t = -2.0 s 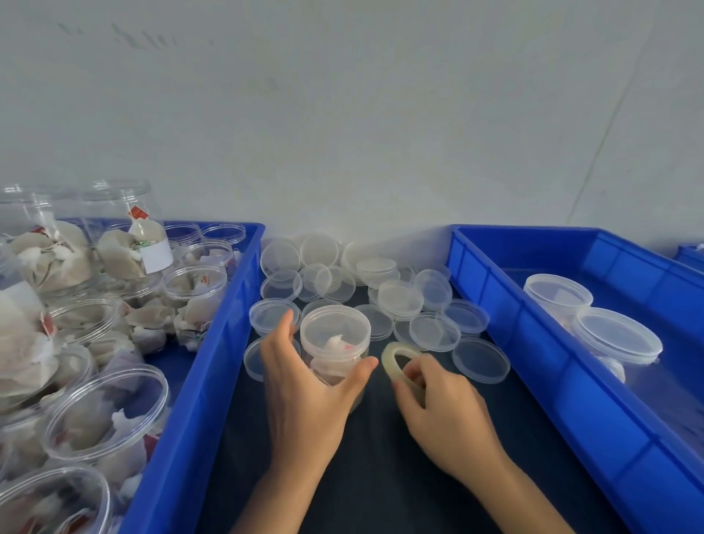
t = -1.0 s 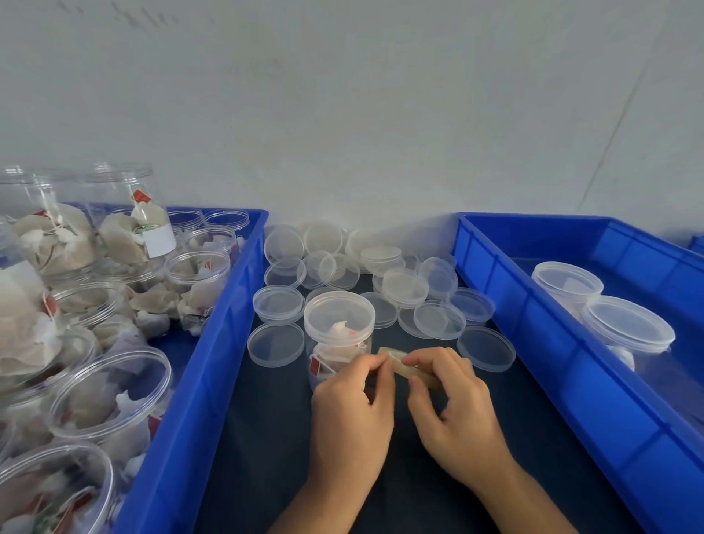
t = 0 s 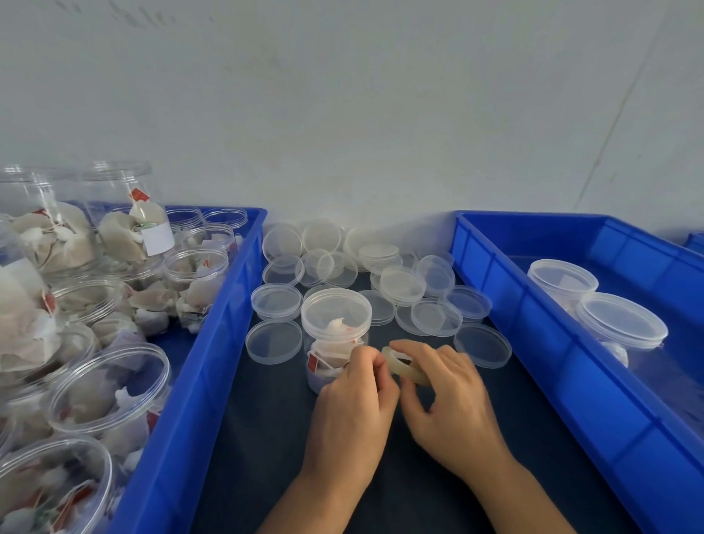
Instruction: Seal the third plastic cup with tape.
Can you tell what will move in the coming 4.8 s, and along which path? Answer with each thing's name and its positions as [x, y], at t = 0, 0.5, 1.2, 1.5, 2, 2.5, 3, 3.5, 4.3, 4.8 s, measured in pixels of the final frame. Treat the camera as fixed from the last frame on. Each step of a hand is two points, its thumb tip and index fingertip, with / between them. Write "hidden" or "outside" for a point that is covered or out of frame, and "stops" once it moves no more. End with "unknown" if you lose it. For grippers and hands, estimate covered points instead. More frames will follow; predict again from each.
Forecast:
clear lidded plastic cup with tea bags: [337, 344] [337, 344] [337, 344] [337, 344] [337, 344] [336, 342] [336, 342] [336, 342] [338, 339] [338, 360]
roll of clear tape: [409, 368] [405, 375] [398, 363] [403, 369] [399, 349] [394, 346] [392, 347] [393, 342] [392, 330] [398, 326]
left hand: [391, 370]/[383, 372] [392, 374]/[385, 377] [378, 364]/[377, 365] [372, 365]/[370, 365] [359, 355]/[309, 324] [361, 341]/[335, 302] [351, 335]/[336, 303] [344, 333]/[337, 308] [360, 333]/[342, 306] [333, 312]/[336, 307]
right hand: [402, 384]/[391, 352] [389, 387]/[379, 381] [387, 377]/[363, 360] [387, 365]/[375, 363] [373, 342]/[371, 342] [371, 343]/[371, 347] [360, 336]/[375, 346] [366, 338]/[382, 345] [368, 323]/[384, 326] [376, 316]/[382, 320]

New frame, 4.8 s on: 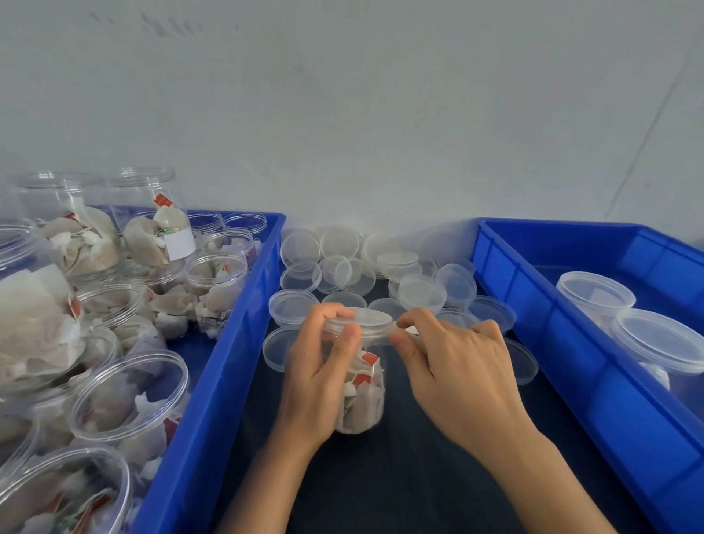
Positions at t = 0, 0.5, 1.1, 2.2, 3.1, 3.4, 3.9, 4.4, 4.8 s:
clear lidded plastic cup with tea bags: [356, 372] [358, 381] [353, 376] [353, 390] [352, 381] [351, 381] [349, 385] [352, 382] [346, 376]
roll of clear tape: [420, 339] [418, 339] [409, 337] [416, 355] [417, 354] [416, 352] [411, 351] [412, 346] [413, 341]
left hand: [354, 324]/[356, 318] [349, 324]/[356, 325] [370, 327]/[340, 302] [342, 323]/[354, 315] [376, 325]/[345, 305] [363, 322]/[349, 315] [348, 320]/[358, 332] [365, 321]/[348, 308] [359, 314]/[344, 317]
right hand: [397, 329]/[403, 332] [395, 331]/[392, 318] [387, 324]/[377, 302] [393, 338]/[386, 324] [395, 334]/[386, 320] [400, 335]/[393, 340] [393, 339]/[386, 344] [383, 333]/[387, 345] [391, 340]/[396, 336]

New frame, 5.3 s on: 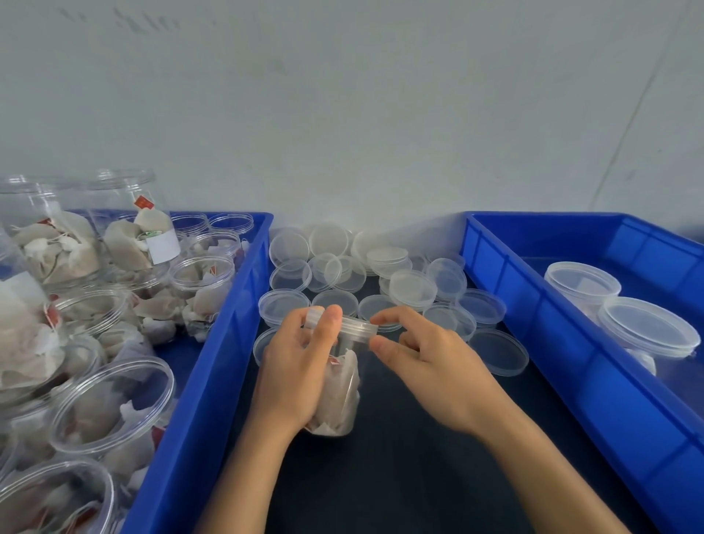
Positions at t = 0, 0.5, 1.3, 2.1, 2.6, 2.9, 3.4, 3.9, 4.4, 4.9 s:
clear lidded plastic cup with tea bags: [333, 374] [335, 376] [329, 367] [332, 380] [332, 360] [334, 361] [327, 364] [330, 368] [322, 363] [323, 367]
left hand: [331, 307]/[337, 322] [328, 306]/[333, 313] [343, 311]/[324, 338] [320, 306]/[340, 337] [375, 326]/[337, 323] [356, 315]/[334, 317] [327, 308]/[325, 323] [341, 317]/[321, 308] [340, 319]/[321, 310] [322, 316]/[326, 318]
right hand: [375, 336]/[374, 326] [371, 335]/[365, 319] [382, 336]/[384, 335] [370, 335]/[366, 314] [372, 334]/[368, 338] [387, 338]/[364, 319] [371, 330]/[361, 318] [366, 331]/[363, 323] [375, 333]/[367, 325] [368, 328]/[360, 320]

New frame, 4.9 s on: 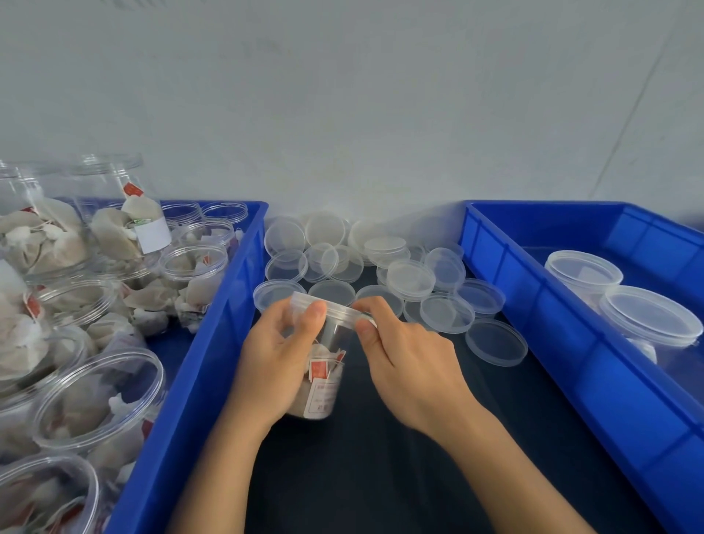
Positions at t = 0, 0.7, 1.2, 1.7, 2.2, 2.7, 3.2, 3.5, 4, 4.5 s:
clear lidded plastic cup with tea bags: [319, 358] [337, 362] [336, 358] [332, 358] [330, 360] [330, 361] [332, 358] [334, 359] [326, 361] [323, 362]
roll of clear tape: hidden [393, 324] [393, 322] [399, 331] [400, 335] [400, 334] hidden hidden hidden [387, 343]
left hand: [317, 306]/[321, 308] [352, 314]/[325, 300] [348, 301]/[333, 302] [334, 293]/[333, 304] [324, 301]/[337, 314] [324, 302]/[333, 306] [333, 297]/[335, 295] [333, 289]/[334, 298] [366, 328]/[328, 289] [351, 342]/[324, 290]
right hand: [365, 319]/[357, 311] [368, 313]/[377, 319] [385, 321]/[373, 315] [377, 317]/[370, 307] [376, 322]/[368, 310] [368, 322]/[368, 310] [381, 313]/[369, 308] [391, 314]/[384, 317] [377, 318]/[369, 315] [379, 330]/[378, 319]

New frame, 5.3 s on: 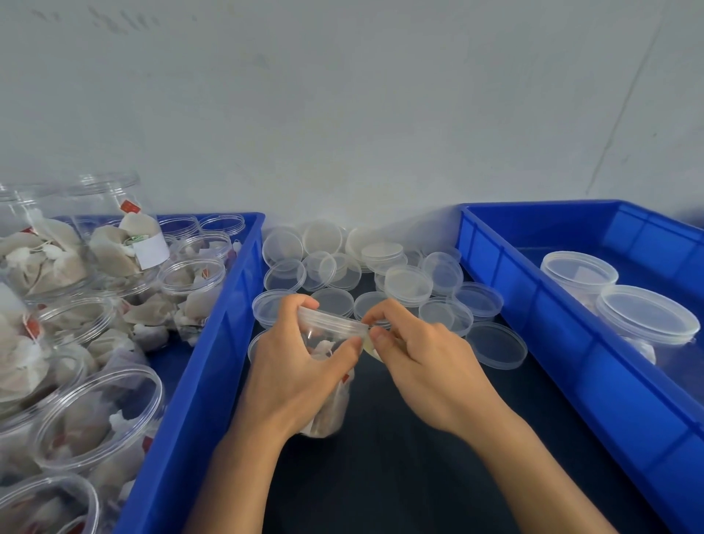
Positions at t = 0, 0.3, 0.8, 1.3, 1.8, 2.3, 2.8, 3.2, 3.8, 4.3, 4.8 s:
clear lidded plastic cup with tea bags: [323, 373] [326, 373] [326, 371] [325, 373] [327, 380] [327, 383] [335, 374] [320, 373] [325, 378] [339, 374] [360, 373]
roll of clear tape: [385, 349] [389, 351] [391, 349] [386, 357] [395, 373] [403, 375] [431, 364] [408, 374] [425, 375] [412, 381] [412, 381]
left hand: [358, 343]/[321, 303] [351, 348]/[324, 303] [358, 322]/[324, 298] [363, 333]/[324, 300] [355, 339]/[326, 307] [345, 339]/[333, 312] [327, 315]/[334, 313] [314, 327]/[311, 307] [344, 341]/[316, 310] [366, 339]/[337, 301] [352, 328]/[356, 308]
right hand: [378, 328]/[368, 327] [381, 335]/[373, 332] [374, 339]/[375, 324] [372, 341]/[371, 352] [370, 347]/[372, 362] [393, 350]/[397, 369] [438, 325]/[439, 345] [386, 353]/[382, 361] [382, 386]/[370, 344] [398, 372]/[375, 310] [369, 348]/[363, 317]

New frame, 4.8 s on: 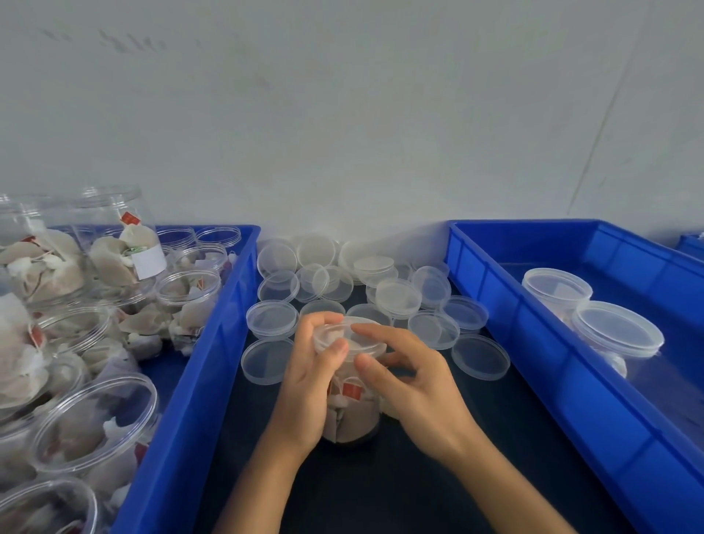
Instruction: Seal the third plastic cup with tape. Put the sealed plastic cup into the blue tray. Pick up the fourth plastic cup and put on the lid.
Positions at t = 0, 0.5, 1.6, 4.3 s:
clear lidded plastic cup with tea bags: [350, 382] [356, 378] [536, 233] hidden
clear open plastic cup with tea bags: [189, 310] [189, 310] hidden [182, 277]
left hand: [343, 339]/[347, 320] [358, 342]/[349, 306] [516, 250]/[530, 233] [260, 344]/[236, 306]
right hand: [359, 358]/[354, 328] [366, 364]/[359, 328] [509, 231]/[541, 205] [193, 277]/[185, 278]

